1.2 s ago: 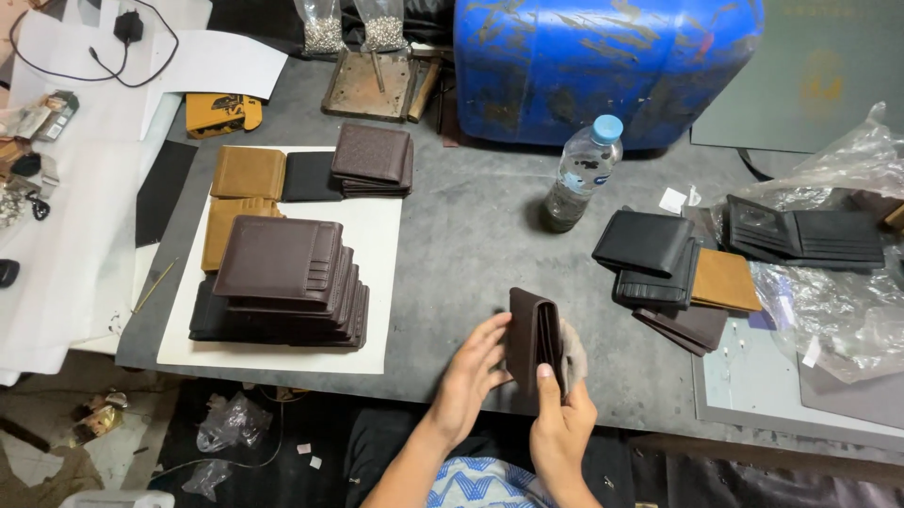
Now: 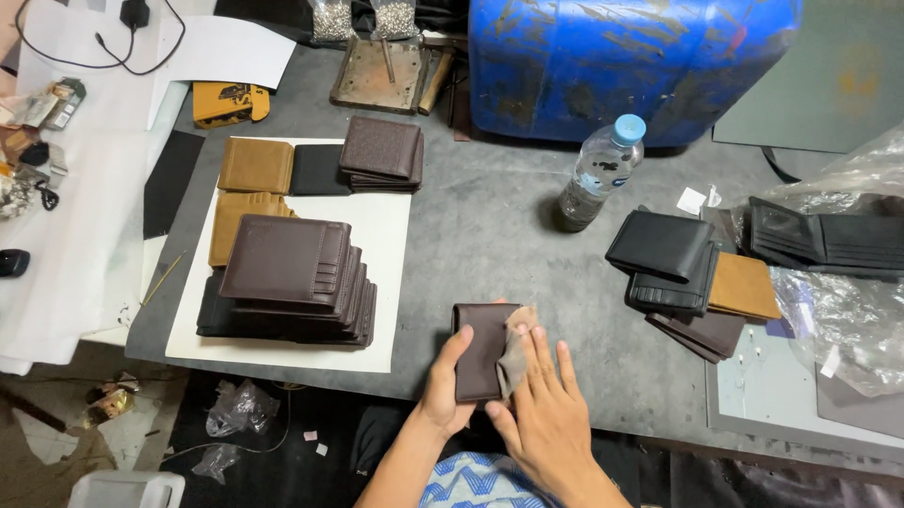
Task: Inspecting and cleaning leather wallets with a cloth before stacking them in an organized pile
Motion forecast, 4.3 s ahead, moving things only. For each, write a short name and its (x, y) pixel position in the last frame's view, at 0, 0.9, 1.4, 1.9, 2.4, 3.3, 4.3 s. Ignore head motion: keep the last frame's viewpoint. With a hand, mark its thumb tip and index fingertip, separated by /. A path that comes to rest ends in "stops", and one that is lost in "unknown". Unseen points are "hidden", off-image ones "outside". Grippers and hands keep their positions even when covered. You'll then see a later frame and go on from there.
dark brown leather wallet: (484, 351) (497, 379) (507, 348) (497, 315) (476, 315) (466, 314) (483, 281)
gray-beige cleaning cloth: (517, 353) (519, 368) (539, 314) (483, 344) (532, 363) (509, 382) (517, 333)
left hand: (469, 329)/(503, 306) (504, 414)/(505, 288) (476, 302)/(525, 292) (445, 276)/(478, 255) (429, 306)/(465, 271) (415, 281)/(448, 260) (434, 294)/(442, 287)
right hand: (489, 403)/(510, 341) (532, 384)/(507, 362) (482, 387)/(515, 329) (479, 403)/(468, 367) (556, 354)/(535, 335) (523, 337)/(499, 329) (529, 279)/(510, 274)

